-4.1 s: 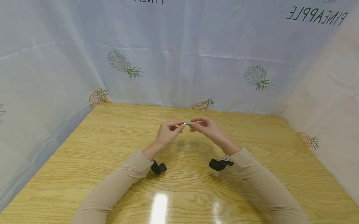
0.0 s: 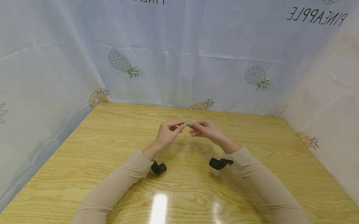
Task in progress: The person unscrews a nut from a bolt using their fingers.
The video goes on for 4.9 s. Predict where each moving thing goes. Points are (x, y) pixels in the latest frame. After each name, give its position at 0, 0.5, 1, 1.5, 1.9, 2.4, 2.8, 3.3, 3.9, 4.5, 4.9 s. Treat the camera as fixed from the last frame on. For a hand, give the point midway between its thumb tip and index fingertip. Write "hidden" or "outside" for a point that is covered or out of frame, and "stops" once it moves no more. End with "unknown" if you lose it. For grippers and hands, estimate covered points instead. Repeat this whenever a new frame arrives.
silver metal bolt: (188, 125) (188, 125) (188, 125) (188, 126) (188, 126) (188, 129) (186, 130) (184, 133) (182, 136) (180, 139) (180, 140)
small silver hex nut: hidden (194, 126) (194, 126) (195, 127) (196, 128) (198, 130) (200, 133) (203, 135) (205, 138) stops
left hand: (185, 125) (184, 125) (184, 125) (184, 125) (185, 126) (185, 129) (183, 130) (181, 132) (179, 136) (177, 138) (177, 140)
right hand: (191, 125) (192, 127) (192, 127) (193, 128) (194, 129) (196, 132) (199, 134) (202, 136) (204, 140) stops

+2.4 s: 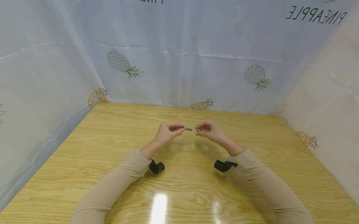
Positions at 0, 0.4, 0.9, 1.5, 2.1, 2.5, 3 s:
silver metal bolt: (187, 129) (186, 130) (184, 133) (181, 136) (179, 139) stops
small silver hex nut: (197, 130) (200, 133) (203, 134) (204, 138) stops
left hand: (184, 128) (183, 130) (181, 132) (178, 135) (177, 138) (176, 139) (175, 142)
right hand: (196, 131) (199, 134) (202, 136) (204, 140) stops

